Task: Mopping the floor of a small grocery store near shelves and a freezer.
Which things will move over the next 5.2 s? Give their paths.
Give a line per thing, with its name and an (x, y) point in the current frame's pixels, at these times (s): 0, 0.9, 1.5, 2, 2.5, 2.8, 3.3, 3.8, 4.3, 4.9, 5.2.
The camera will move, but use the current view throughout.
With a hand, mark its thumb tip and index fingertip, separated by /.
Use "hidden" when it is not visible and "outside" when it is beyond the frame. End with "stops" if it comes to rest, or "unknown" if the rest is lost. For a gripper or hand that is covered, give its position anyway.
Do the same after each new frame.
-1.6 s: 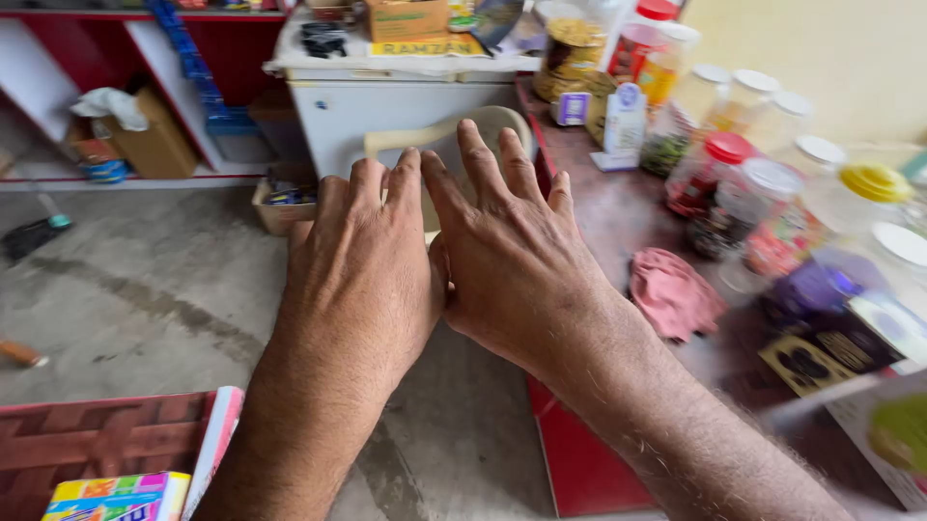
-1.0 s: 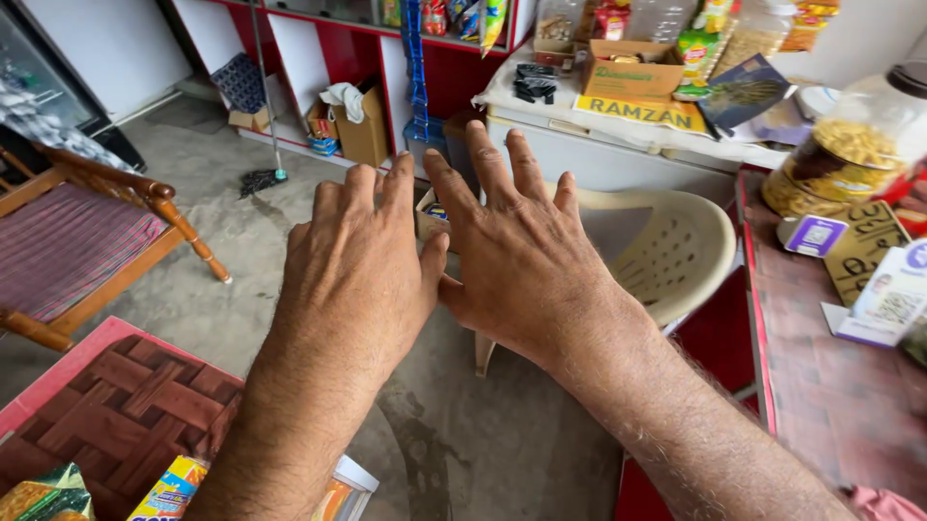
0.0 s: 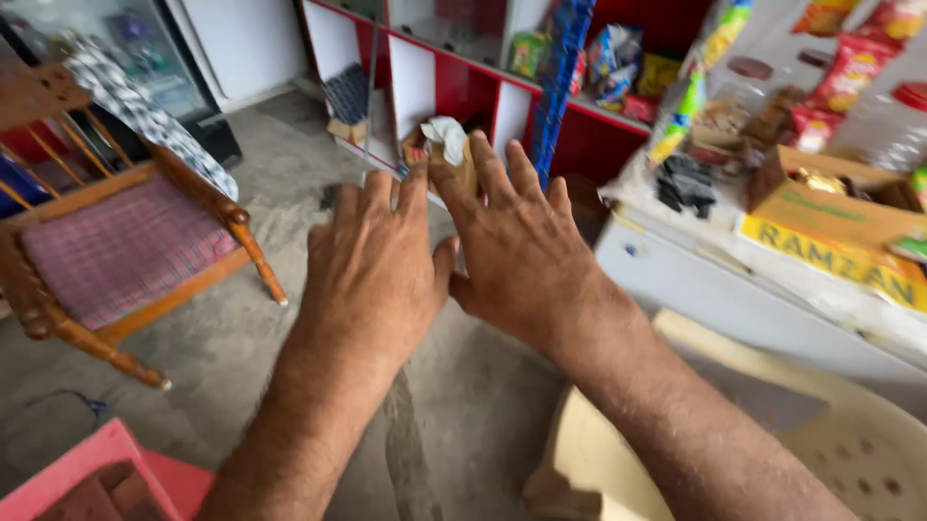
left hand: (452, 247)/(414, 154) (300, 139)/(268, 72) (286, 87)/(257, 29) (282, 23)/outside outside outside outside outside outside outside (407, 15)/outside
right hand: (453, 268)/(433, 151) (303, 144)/(275, 58) (294, 97)/(265, 22) (286, 35)/outside outside outside outside outside outside outside (399, 10)/outside

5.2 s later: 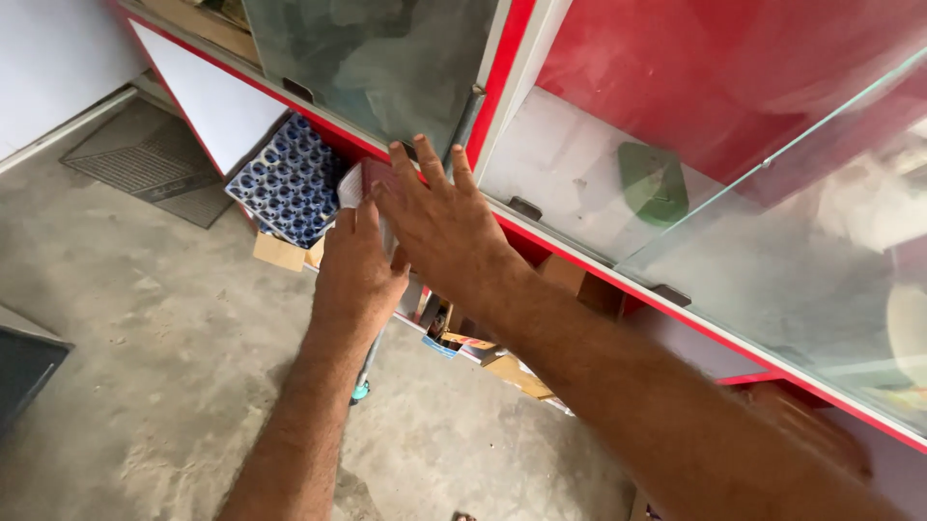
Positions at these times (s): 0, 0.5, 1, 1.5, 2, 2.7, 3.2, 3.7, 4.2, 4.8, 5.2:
string mop with grey handle and black head: (382, 321) (407, 239) (388, 256) (305, 279) (113, 279) (82, 230) (25, 171) outside outside outside outside
left hand: (411, 249)/(376, 192) (437, 236)/(412, 205) (434, 223)/(424, 201) (358, 233)/(351, 227) (229, 275)/(229, 266) (171, 236)/(184, 240) (145, 203)/(150, 194) (107, 176)/(106, 160) (68, 143)/(96, 150) (50, 147)/(60, 142) (15, 146)/(13, 142)
right hand: (399, 264)/(383, 182) (427, 245)/(411, 185) (400, 190)/(379, 148) (346, 214)/(349, 199) (218, 301)/(225, 300) (152, 271)/(153, 265) (77, 168)/(77, 167) (8, 144)/(14, 132) outside outside outside

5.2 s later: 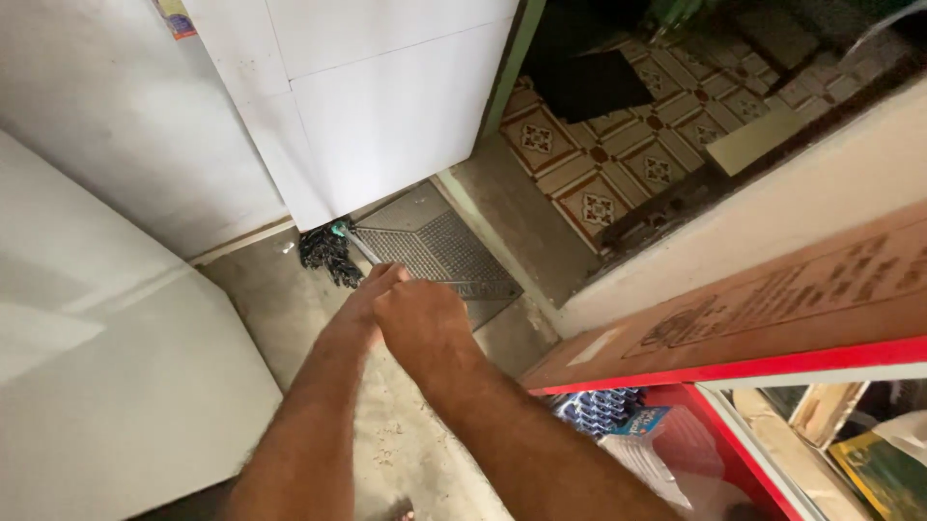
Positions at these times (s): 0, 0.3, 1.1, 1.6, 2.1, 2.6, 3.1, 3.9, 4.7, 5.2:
string mop with grey handle and black head: (362, 247) (367, 229) (326, 284) (286, 296) (302, 331) (370, 269) (291, 335) (295, 308) (297, 302) (327, 346)
left hand: (416, 304)/(409, 292) (428, 277)/(421, 254) (392, 324)/(400, 306) (380, 258)/(391, 273) (392, 271)/(381, 288) (312, 273)/(339, 278) (381, 309)/(368, 317) (368, 317)/(366, 330) (362, 309)/(354, 309) (360, 263)/(385, 266)
right hand: (407, 320)/(404, 317) (430, 291)/(427, 284) (426, 332)/(423, 329) (330, 247)/(340, 268) (383, 176)/(387, 246) (249, 272)/(275, 323) (385, 241)/(396, 289) (392, 300)/(401, 334) (372, 287)/(384, 321) (329, 249)/(365, 317)

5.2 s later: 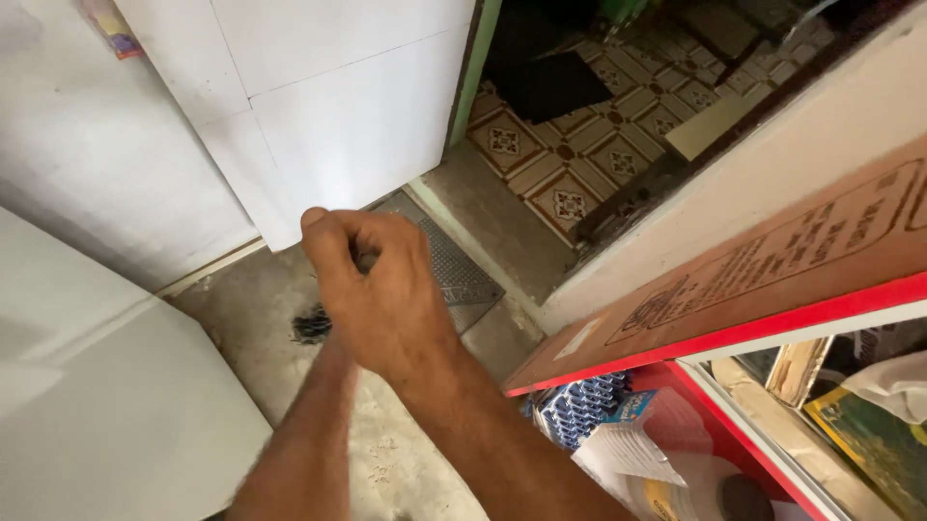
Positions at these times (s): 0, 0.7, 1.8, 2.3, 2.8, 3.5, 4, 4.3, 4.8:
string mop with grey handle and black head: (314, 327) (336, 362) (441, 398) (485, 435) (524, 437) (534, 423) (534, 342) (549, 299) (548, 410)
left hand: (350, 253)/(375, 256) (423, 318)/(418, 319) (511, 335)/(501, 301) (522, 361)/(510, 339) (536, 335)/(531, 301) (538, 343)/(518, 317) (575, 298)/(558, 275) (588, 286)/(581, 267) (560, 335)/(544, 328)
right hand: (313, 225)/(347, 292) (407, 261)/(410, 311) (463, 272)/(479, 322) (519, 251)/(510, 296) (543, 236)/(532, 291) (532, 240)/(543, 302) (575, 246)/(566, 271) (565, 286)/(554, 309) (605, 248)/(595, 298)

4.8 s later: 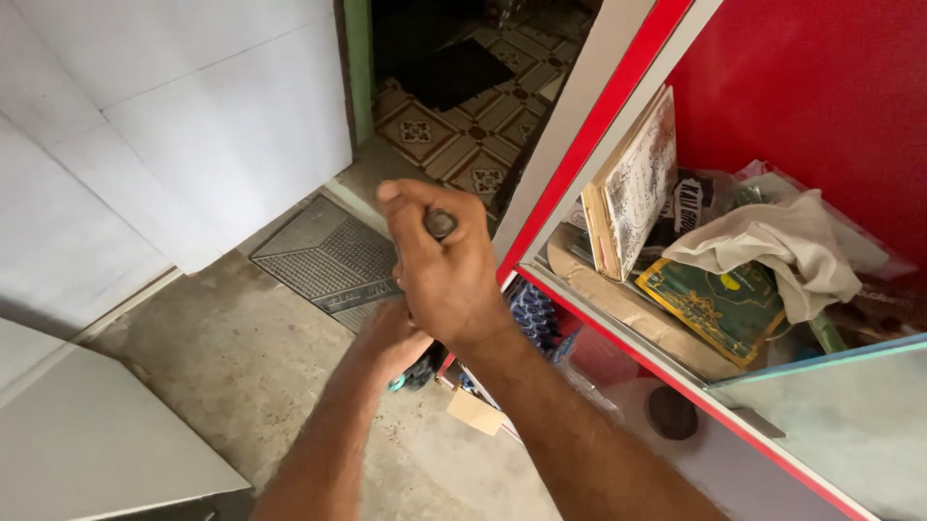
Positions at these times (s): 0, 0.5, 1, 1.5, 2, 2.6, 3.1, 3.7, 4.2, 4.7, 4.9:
string mop with grey handle and black head: (408, 373) (291, 426) (273, 389) (154, 452) (82, 497) outside outside (68, 515) outside outside outside
left hand: (445, 306)/(436, 303) (321, 402)/(311, 436) (364, 332)/(376, 312) (229, 432)/(215, 454) (185, 444)/(181, 460) (216, 459)/(210, 465) outside (186, 441)/(179, 456) (197, 501)/(199, 504) outside (287, 501)/(286, 505)
right hand: (382, 195)/(387, 246) (231, 313)/(267, 389) (180, 326)/(243, 376) (1, 379)/(58, 435) outside outside outside outside outside outside outside

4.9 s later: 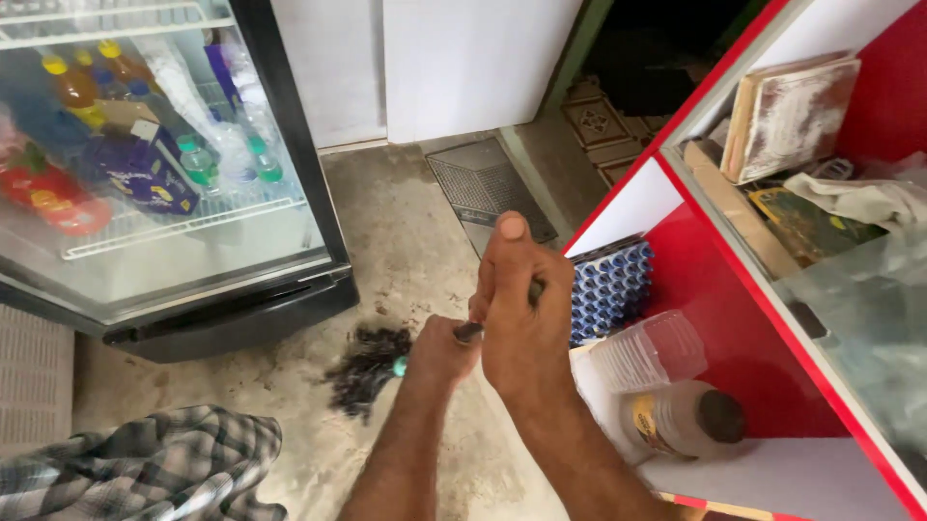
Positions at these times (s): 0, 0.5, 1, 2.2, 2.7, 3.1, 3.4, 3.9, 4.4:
string mop with grey handle and black head: (461, 334) (543, 353) (461, 407) (555, 449) (605, 469) outside outside outside outside
left hand: (482, 338)/(471, 347) (560, 355)/(534, 365) (459, 407)/(453, 412) (538, 433)/(527, 439) (600, 440)/(592, 448) (672, 496)/(659, 485) outside outside (593, 507)/(577, 504)
right hand: (511, 227)/(501, 300) (613, 278)/(600, 328) (590, 334)/(585, 381) (719, 397)/(719, 447) (757, 486)/outside outside outside outside outside

